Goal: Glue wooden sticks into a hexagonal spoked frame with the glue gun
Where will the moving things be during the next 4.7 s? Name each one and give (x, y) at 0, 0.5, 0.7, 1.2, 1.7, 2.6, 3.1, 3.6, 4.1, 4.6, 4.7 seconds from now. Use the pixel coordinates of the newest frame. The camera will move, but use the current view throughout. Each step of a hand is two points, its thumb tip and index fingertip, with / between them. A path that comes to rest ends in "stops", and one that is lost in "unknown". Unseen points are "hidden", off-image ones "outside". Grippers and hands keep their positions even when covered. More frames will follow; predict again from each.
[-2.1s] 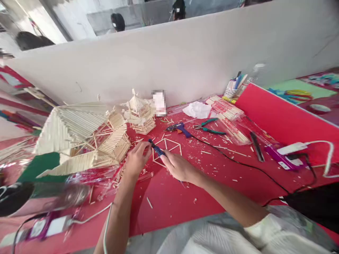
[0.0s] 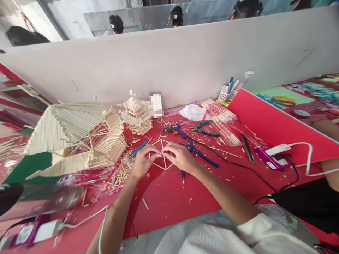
blue hot glue gun: (175, 128) (175, 128) (175, 128) (175, 128) (176, 126) (183, 124) (185, 125) (188, 128) (189, 128) (185, 133) (182, 137)
left hand: (161, 154)/(160, 154) (161, 153)/(160, 154) (161, 153)/(162, 153) (157, 154)/(161, 155) (160, 152)/(164, 152) (161, 154)/(165, 152) (161, 154)/(165, 152) (158, 152)/(161, 152) (154, 153)/(159, 152) stops
right hand: (163, 153)/(161, 155) (163, 153)/(163, 156) (163, 153)/(163, 156) (177, 135)/(176, 136) (179, 131)/(183, 130) (185, 130)/(188, 126) (185, 130)/(186, 131) (185, 131)/(186, 131) (186, 131)/(187, 133) (180, 137)/(186, 140) (178, 141)/(184, 144)

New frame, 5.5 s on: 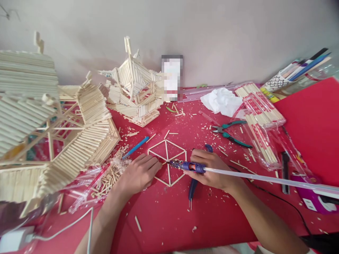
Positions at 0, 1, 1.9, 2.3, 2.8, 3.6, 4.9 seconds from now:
left hand: (156, 168)/(159, 170) (155, 167)/(159, 170) (156, 167)/(159, 170) (160, 166)/(162, 168) (164, 165)/(168, 163) (167, 163)/(167, 162) (166, 162)/(168, 162)

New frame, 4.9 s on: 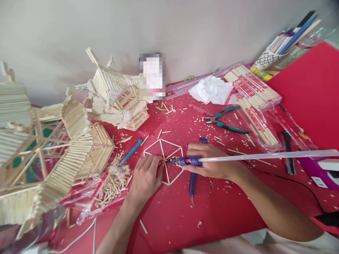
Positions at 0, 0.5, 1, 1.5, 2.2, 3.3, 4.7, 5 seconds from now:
blue hot glue gun: (188, 162) (188, 161) (188, 162) (188, 162) (188, 162) (193, 160) (192, 123) (192, 123)
left hand: (162, 163)/(163, 163) (161, 164)/(163, 162) (159, 164)/(163, 163) (160, 163)/(163, 163) (161, 163)/(163, 163) (140, 158)/(144, 156) (143, 158)/(149, 154) (143, 158)/(149, 155)
right hand: (183, 166)/(190, 165) (182, 166)/(190, 165) (181, 167)/(189, 166) (182, 167)/(189, 166) (182, 166)/(190, 166) (196, 172)/(196, 168) (174, 148)/(173, 147) (174, 147)/(173, 147)

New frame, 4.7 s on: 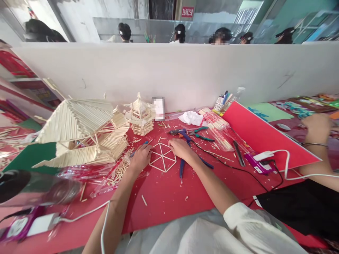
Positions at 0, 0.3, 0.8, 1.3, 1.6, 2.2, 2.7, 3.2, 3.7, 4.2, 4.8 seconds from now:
left hand: (149, 152)/(153, 150) (149, 151)/(153, 150) (139, 147)/(142, 144) (137, 149)/(139, 145) (138, 148)/(142, 144) (143, 150)/(148, 147) (142, 149)/(146, 146) (150, 152)/(154, 151) (148, 153)/(154, 152) (147, 153)/(154, 151) (148, 153)/(156, 148)
right hand: (170, 146)/(169, 147) (171, 145)/(170, 147) (171, 143)/(171, 143) (171, 143)/(171, 145) (168, 152)/(165, 155) (172, 141)/(169, 142) (168, 138)/(164, 139) (168, 138)/(165, 137) (171, 139)/(167, 136) (172, 140)/(168, 139) (172, 141)/(171, 143)

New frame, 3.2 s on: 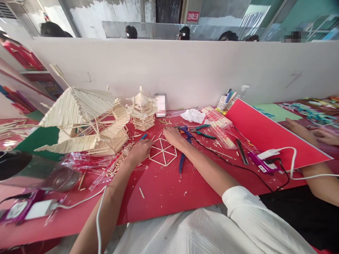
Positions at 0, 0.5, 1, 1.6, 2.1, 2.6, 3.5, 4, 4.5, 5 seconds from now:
hexagonal wooden stick frame: (162, 150) (162, 150) (163, 151) (163, 149) (164, 150) (164, 151) (163, 159) stops
right hand: (169, 134)/(166, 133) (171, 134)/(168, 132) (172, 135)/(169, 135) (172, 136)/(171, 138) (171, 139)/(170, 141) (171, 139)/(171, 142) (171, 137)/(171, 136) (174, 137)/(168, 137) (176, 141)/(166, 140) (177, 142)/(165, 139)

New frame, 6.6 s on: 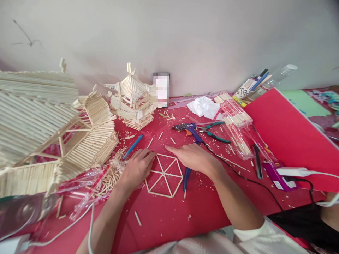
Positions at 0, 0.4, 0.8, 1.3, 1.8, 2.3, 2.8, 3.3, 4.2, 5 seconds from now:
right hand: (181, 152)/(166, 145) (180, 153)/(165, 146) (181, 155)/(166, 147) (182, 156)/(166, 145) (182, 155)/(166, 143) (182, 158)/(166, 148) (180, 159)/(167, 147) (185, 156)/(170, 148) (174, 151)/(175, 152) (168, 147)/(169, 148)

